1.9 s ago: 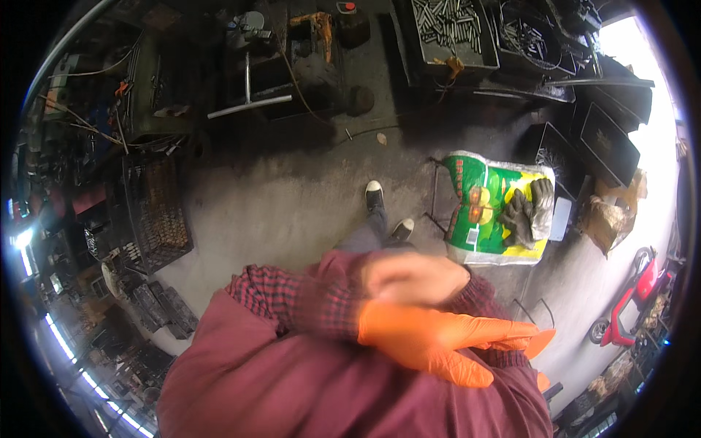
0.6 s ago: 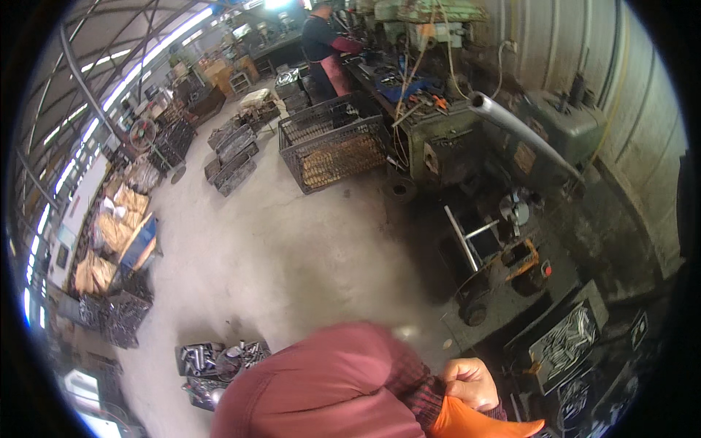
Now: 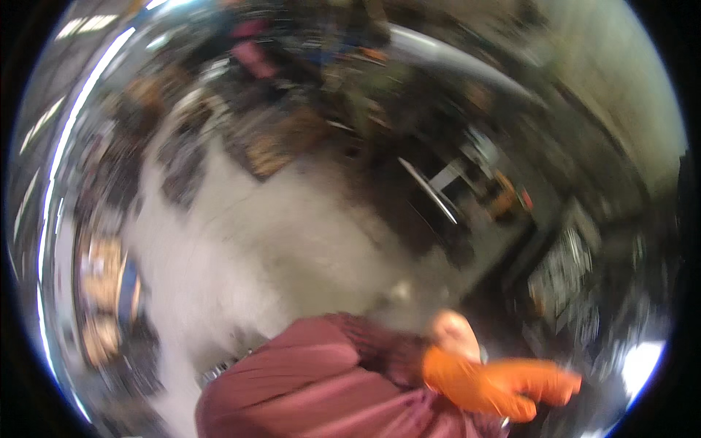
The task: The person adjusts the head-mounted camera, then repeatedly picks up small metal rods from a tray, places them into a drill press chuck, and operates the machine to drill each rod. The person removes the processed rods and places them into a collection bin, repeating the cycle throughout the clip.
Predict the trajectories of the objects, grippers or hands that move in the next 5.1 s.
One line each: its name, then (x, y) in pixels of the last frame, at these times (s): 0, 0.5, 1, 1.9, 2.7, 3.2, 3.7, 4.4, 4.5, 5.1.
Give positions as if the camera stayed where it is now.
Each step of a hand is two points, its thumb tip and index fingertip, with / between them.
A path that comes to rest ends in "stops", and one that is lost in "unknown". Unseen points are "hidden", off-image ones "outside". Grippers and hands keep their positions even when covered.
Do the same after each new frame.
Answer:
small metal rod: (441, 268) (441, 268) (441, 268) (441, 268) (429, 264) (441, 277) (467, 306) (465, 298) (461, 295) (447, 258)
dirty grey work glove: (469, 417) (469, 417) (469, 417) (469, 417) (469, 417) (469, 417) (469, 417) (467, 413) (468, 414) (475, 401)
left hand: (529, 418)/(574, 383) (506, 201)/(525, 202) (478, 226)/(488, 225) (406, 283)/(403, 287) (427, 268)/(420, 269) (409, 294)/(406, 292) (460, 301)/(459, 300) (463, 302)/(462, 301) (459, 298)/(458, 297) (449, 254)/(449, 257)
right hand: (429, 339)/(430, 335) (453, 327)/(462, 329) (450, 312)/(459, 310) (417, 338)/(419, 335) (367, 395)/(363, 400) (385, 375)/(378, 380) outside (446, 426)/(448, 426) (450, 426)/(450, 425) (479, 407)/(476, 407)

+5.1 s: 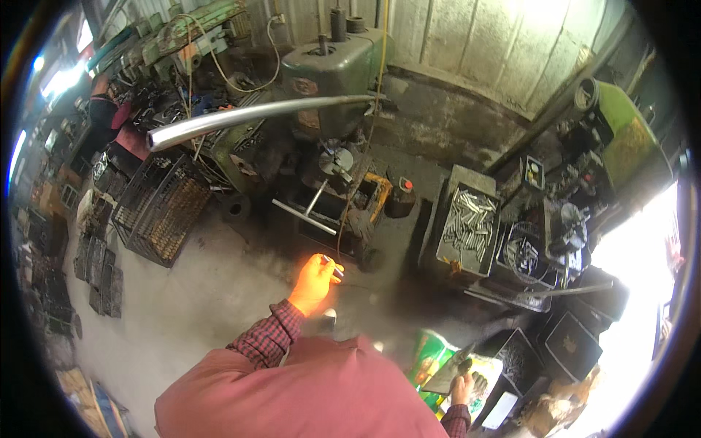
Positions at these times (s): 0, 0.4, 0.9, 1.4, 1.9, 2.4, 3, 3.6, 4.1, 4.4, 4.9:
small metal rod: (332, 267) (294, 259) (224, 275) (286, 281) (374, 282) (398, 311) (373, 295) (361, 291) (404, 306) (415, 287) (468, 259)
dirty grey work glove: (449, 374) (442, 284) (388, 32) (331, 46) stops
dirty grey work glove: (479, 387) (479, 387) (479, 387) (479, 387) (479, 387) (479, 387) (479, 387) (479, 387) (463, 391) (474, 382) (498, 341)
left hand: (333, 263)/(335, 266) (290, 261)/(294, 260) (226, 276)/(228, 272) (287, 247)/(289, 237) (370, 282)/(378, 273) (392, 310)/(405, 306) (372, 288)/(381, 282) (360, 281)/(367, 278) (410, 304)/(414, 299) (420, 282)/(423, 278) (478, 248)/(476, 249)
right hand: (460, 377)/(456, 379) (453, 286)/(458, 288) (395, 47)/(396, 37) (406, 138)/(410, 134) (409, 393)/(409, 396) (398, 405)/(399, 407) (395, 410)/(397, 412) (397, 410)/(398, 411) (439, 408)/(447, 400) (458, 392)/(457, 392) (493, 356)/(492, 364)

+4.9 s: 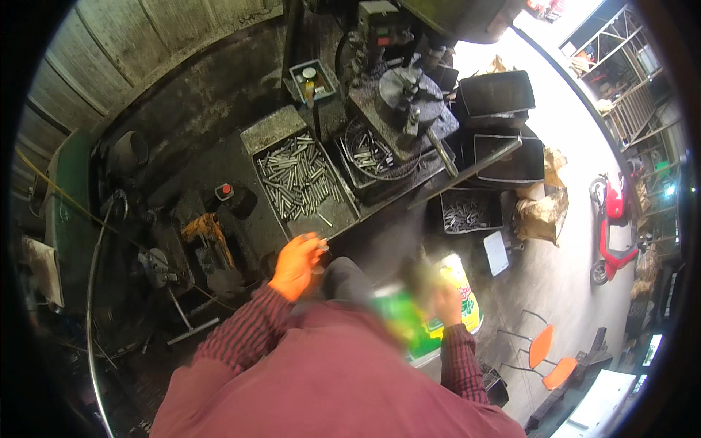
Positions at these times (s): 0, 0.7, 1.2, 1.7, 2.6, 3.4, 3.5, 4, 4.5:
dirty grey work glove: (425, 285) (397, 207) (445, 276) (483, 267) hidden hidden hidden hidden hidden
left hand: (317, 234)/(318, 231) (357, 213)/(367, 208) (427, 297)/(420, 287) (447, 280)/(429, 263) (470, 269)/(463, 263) (469, 259)/(465, 256) (471, 263)/(469, 261) (484, 258)/(481, 256) (454, 206)/(451, 202)
right hand: (436, 286)/(442, 291) (430, 219)/(426, 216) (443, 262)/(439, 261) (491, 232)/(448, 263) (498, 212)/(446, 200) (486, 202)/(438, 194) (488, 204)/(441, 199) (497, 195)/(458, 198) (530, 179)/(498, 169)

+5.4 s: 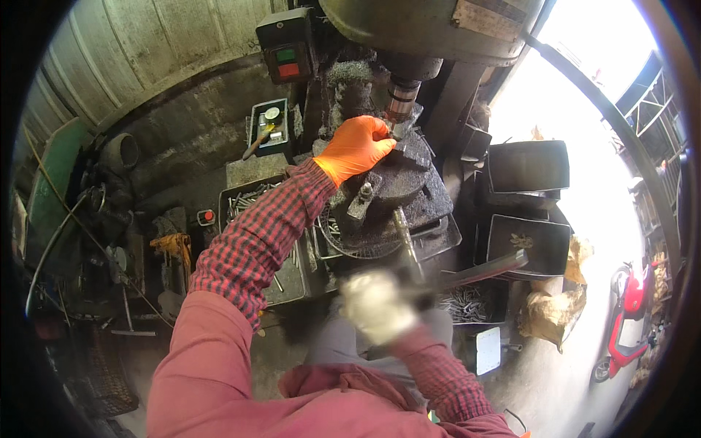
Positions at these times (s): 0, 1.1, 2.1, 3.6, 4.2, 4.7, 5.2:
small metal rod: hidden (366, 148) (351, 111) (383, 133) (385, 134) (384, 131) hidden
steel T-handle chuck key: (433, 285) (394, 288) (395, 285) (415, 275) (408, 286) (426, 286) (409, 285)
left hand: (394, 146)/(384, 139) (353, 154)/(354, 149) (354, 125)/(358, 118) (389, 143)/(379, 139) (387, 142)/(376, 135) (389, 143)/(374, 135) (333, 168)/(327, 143)
right hand: (357, 304)/(355, 289) (421, 323)/(429, 298) (425, 331)/(432, 308) (375, 287)/(376, 275) (416, 304)/(435, 265) (434, 308)/(438, 284) (475, 255)/(479, 250)

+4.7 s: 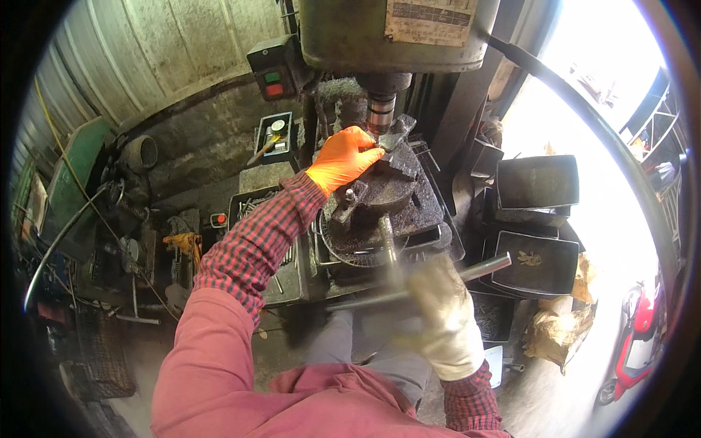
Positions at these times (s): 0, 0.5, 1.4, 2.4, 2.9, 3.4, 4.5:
small wooden-handled oil brush: (264, 149) (264, 149) (266, 143) (298, 139) (262, 151) stops
long steel drill press feed lever: (621, 153) (621, 153) (621, 153) (621, 153) (618, 169) (615, 183) (580, 197)
left hand: (381, 154)/(368, 147) (324, 176)/(321, 153) (259, 147)/(257, 145) (278, 151)/(281, 146) (265, 157)/(240, 138) (265, 328)/(268, 333) (253, 355)/(257, 363)
right hand: (407, 311)/(411, 287) (461, 265)/(465, 260) (493, 344)/(513, 313) (554, 353)/(574, 332) unknown

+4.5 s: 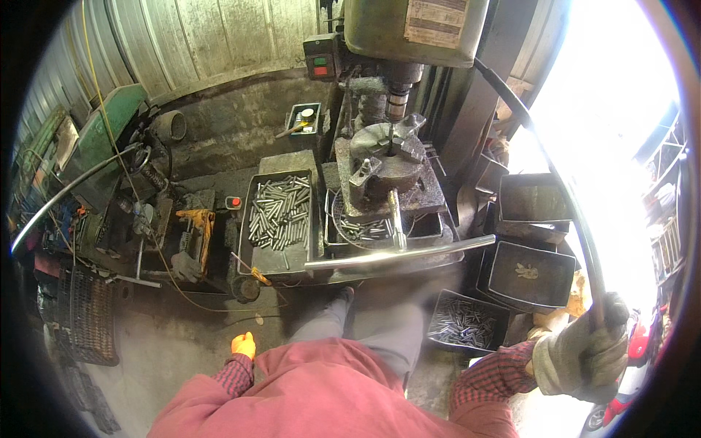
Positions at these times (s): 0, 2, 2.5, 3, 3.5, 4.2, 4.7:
long steel drill press feed lever: (563, 181) (537, 192) (553, 192) (558, 184) (563, 182) (572, 181) (579, 177)
right hand: (615, 356)/(609, 344) (577, 330)/(560, 342) (600, 367)/(579, 363) (606, 317)/(585, 336) (612, 369)/(606, 364) (617, 367)/(629, 335) (632, 347)/(639, 329)

